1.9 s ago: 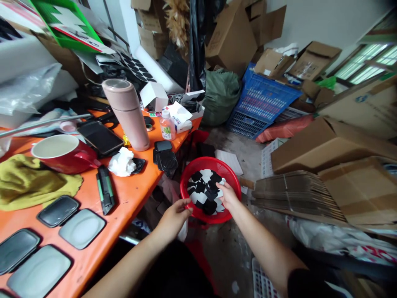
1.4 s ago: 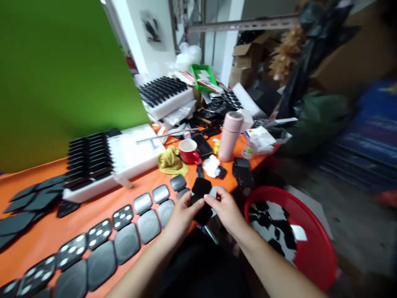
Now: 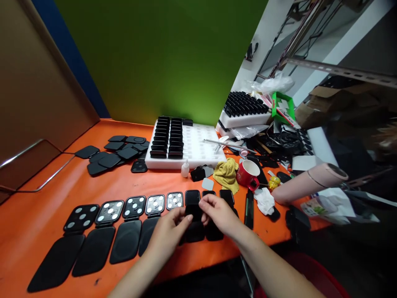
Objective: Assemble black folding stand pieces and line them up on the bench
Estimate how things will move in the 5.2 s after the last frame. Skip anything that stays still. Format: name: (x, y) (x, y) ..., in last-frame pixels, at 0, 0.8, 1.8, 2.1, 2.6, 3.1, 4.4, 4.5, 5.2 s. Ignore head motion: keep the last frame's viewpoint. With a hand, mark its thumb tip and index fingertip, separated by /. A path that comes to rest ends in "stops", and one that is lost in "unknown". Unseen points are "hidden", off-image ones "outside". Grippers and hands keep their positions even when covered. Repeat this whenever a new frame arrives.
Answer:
black folding stand: (194, 217) (194, 217) (194, 217) (194, 217) (194, 217) (194, 217) (173, 247) (170, 258) (181, 230)
black square pad: (194, 212) (172, 201) (173, 200) (174, 201) (173, 201) (173, 201) (171, 234) (171, 248) (181, 208)
left hand: (192, 215)/(193, 214) (177, 242)/(184, 226) (179, 240)/(184, 225) (179, 241)/(184, 226) (179, 242)/(184, 225) (177, 242)/(183, 227) (169, 240)/(170, 235) (168, 254)/(167, 253) (168, 231)/(169, 214)
right hand: (200, 202)/(200, 206) (178, 194)/(182, 200) (178, 196)/(183, 199) (178, 196)/(182, 198) (186, 190)/(186, 188) (174, 195)/(179, 192) (178, 236)/(179, 239) (175, 255)/(176, 250) (188, 209)/(186, 212)

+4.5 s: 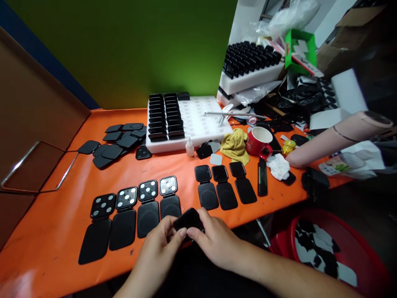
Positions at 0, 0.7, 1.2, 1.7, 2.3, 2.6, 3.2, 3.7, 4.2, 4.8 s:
black folding stand: (189, 228) (194, 205) (185, 199) stops
black square pad: (187, 222) (191, 186) (184, 181) stops
black square pad: (216, 159) (216, 159) (216, 159) (214, 159) (188, 174) (165, 188) stops
left hand: (185, 228)/(184, 226) (182, 208)/(180, 193) (187, 225)/(190, 204) stops
right hand: (192, 228)/(192, 223) (197, 186)/(196, 189) (189, 177)/(189, 170) (213, 166)/(215, 156) (191, 165)/(193, 168) (160, 180)/(166, 182) (159, 180)/(166, 181) (180, 168)/(177, 168) (182, 192)/(172, 191) (206, 160)/(202, 151)

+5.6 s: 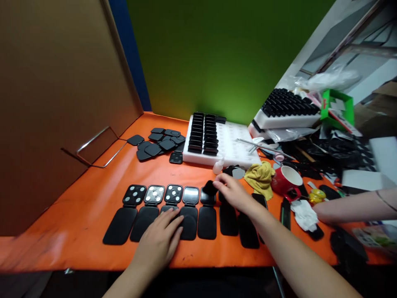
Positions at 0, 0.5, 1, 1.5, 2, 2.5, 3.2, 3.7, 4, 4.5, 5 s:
black square pad: (210, 188) (172, 195) (172, 194) (174, 192) stops
black square pad: hidden hidden hidden (235, 173) (238, 173) (239, 173) (164, 209) (150, 196) stops
left hand: (179, 230)/(184, 217) (176, 223)/(181, 216) (176, 223)/(181, 216) (177, 224)/(181, 215) (183, 215)/(182, 197) (176, 224)/(180, 209) (171, 215)/(167, 205) (154, 223)/(159, 214) stops
right hand: (216, 182)/(216, 185) (174, 185)/(177, 190) (173, 188)/(175, 188) (214, 189)/(210, 190) (242, 181)/(239, 172) (239, 178)/(238, 168) (179, 209)/(177, 204) (158, 186)/(159, 191) stops

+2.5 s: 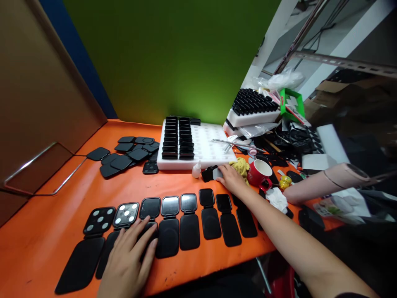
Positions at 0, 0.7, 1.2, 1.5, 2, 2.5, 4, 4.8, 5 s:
black folding stand: (89, 247) (89, 247) (89, 247) (89, 247) (89, 247) (89, 247) (89, 247) (83, 245) (133, 242)
black square pad: (217, 174) (133, 234) (118, 219) (119, 218) (122, 217) (122, 217) (126, 215) stops
left hand: (153, 244)/(157, 225) (143, 238)/(141, 226) (126, 250)/(132, 238) (126, 249)/(132, 239) (126, 248)/(132, 239) (125, 249)/(132, 238) (117, 251)/(123, 236) (96, 240)/(103, 234) (141, 240)/(144, 227)
right hand: (218, 178)/(216, 169) (152, 228)/(150, 222) (129, 205)/(131, 210) (126, 206)/(130, 209) (126, 206)/(131, 208) (127, 208)/(134, 207) (195, 191)/(193, 194) (215, 179)/(215, 169) (215, 179)/(214, 169)

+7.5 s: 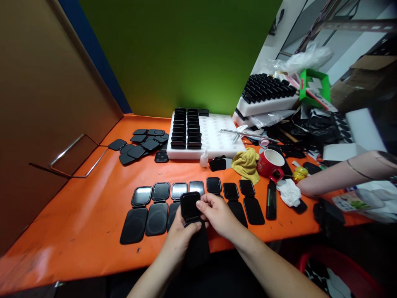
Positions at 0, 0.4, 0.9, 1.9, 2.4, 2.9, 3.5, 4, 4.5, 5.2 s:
black folding stand: (194, 228) (194, 228) (196, 226) (196, 221) (196, 221) (196, 220) (196, 227) (186, 228) (111, 218) (111, 218)
black square pad: (190, 206) (191, 206) (192, 204) (192, 202) (192, 203) (191, 202) (191, 206) (185, 204) (115, 199) (115, 201)
left hand: (202, 222)/(196, 203) (203, 223)/(196, 203) (202, 214)/(195, 202) (195, 208)/(195, 200) (194, 208)/(194, 201) (193, 206)/(194, 201) (194, 208)/(194, 199) (189, 206)/(188, 201) (120, 199)/(106, 189) (121, 267)/(120, 224)
right hand: (197, 202)/(199, 208) (197, 202)/(200, 207) (199, 201)/(201, 206) (200, 199)/(201, 205) (198, 201)/(202, 208) (196, 199)/(204, 201) (195, 196)/(196, 207) (211, 189)/(202, 193) (213, 205)/(208, 203) (107, 282)/(120, 221)

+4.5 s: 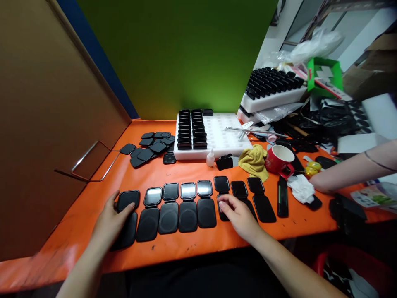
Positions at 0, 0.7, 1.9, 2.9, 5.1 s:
black folding stand: (127, 217) (127, 217) hidden (88, 205) (108, 251)
black folding stand: (169, 208) (169, 208) (168, 210) (167, 224) (168, 209)
black square pad: (171, 191) (171, 191) (170, 188) (168, 205) (166, 192)
black square pad: (129, 199) (129, 201) hidden (104, 212) hidden
left hand: (134, 200)/(121, 191) (139, 262)/(135, 223) unknown
right hand: (222, 203)/(217, 201) (128, 275)/(135, 219) (153, 219)/(155, 200) (170, 246)/(160, 224) unknown

